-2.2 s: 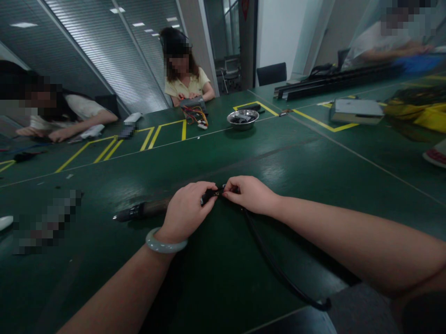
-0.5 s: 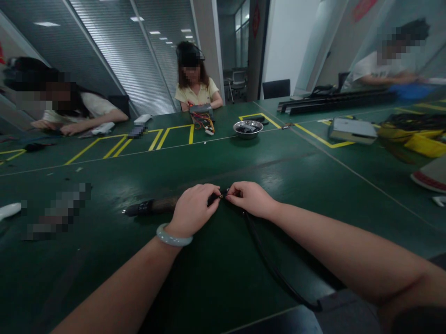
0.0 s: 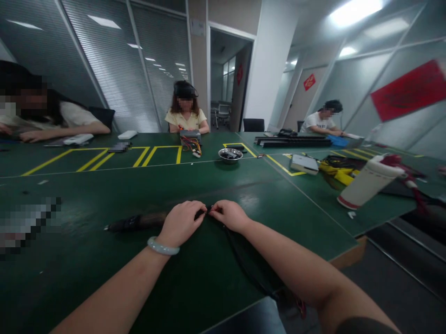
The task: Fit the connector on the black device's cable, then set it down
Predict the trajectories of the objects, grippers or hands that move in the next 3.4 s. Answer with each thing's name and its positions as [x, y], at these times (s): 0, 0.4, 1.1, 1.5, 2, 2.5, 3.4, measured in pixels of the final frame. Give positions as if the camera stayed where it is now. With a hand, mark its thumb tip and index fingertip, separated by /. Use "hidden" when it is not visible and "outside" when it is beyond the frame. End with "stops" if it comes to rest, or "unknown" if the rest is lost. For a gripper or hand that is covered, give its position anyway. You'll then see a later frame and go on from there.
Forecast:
black cylindrical device with cable: [157, 219] [156, 220] [154, 219] [154, 219] [155, 219] [154, 219] [318, 188]
left hand: [204, 214]/[207, 211] [204, 216]/[206, 213] [204, 216]/[205, 214] [202, 216]/[205, 214] [199, 216]/[205, 208] [202, 219]/[207, 202] [205, 220]/[209, 200]
right hand: [211, 214]/[212, 213] [212, 216]/[212, 214] [209, 218]/[211, 215] [206, 217]/[211, 215] [207, 211]/[208, 211] [202, 212]/[205, 205] [324, 203]/[328, 207]

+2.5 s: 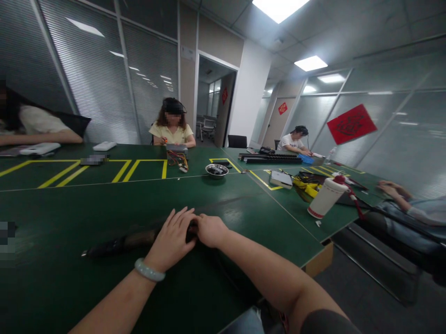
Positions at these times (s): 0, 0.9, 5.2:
black cylindrical device with cable: [142, 239] [294, 202] [291, 201]
right hand: [192, 229]/[194, 222] [298, 214]/[301, 218] unknown

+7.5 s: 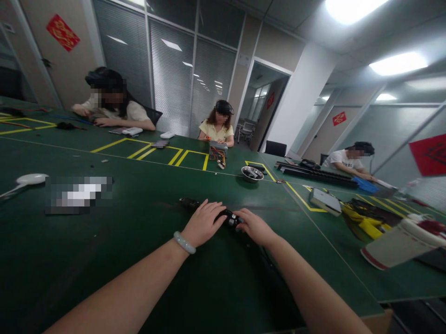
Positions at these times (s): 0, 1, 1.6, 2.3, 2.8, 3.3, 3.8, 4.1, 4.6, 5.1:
black cylindrical device with cable: [208, 211] [187, 211] [182, 211] [182, 213] [182, 214] stops
left hand: [226, 217]/[229, 208] [221, 215]/[217, 210] [207, 219]/[207, 209] [215, 222]/[214, 214] [217, 223]/[219, 215] [217, 230]/[218, 224] [216, 230]/[219, 225] [217, 229]/[219, 226] stops
right hand: [239, 227]/[233, 214] [240, 248]/[246, 247] [225, 219]/[224, 220] [236, 211]/[236, 214] [230, 224]/[230, 227] [228, 231]/[228, 233] stops

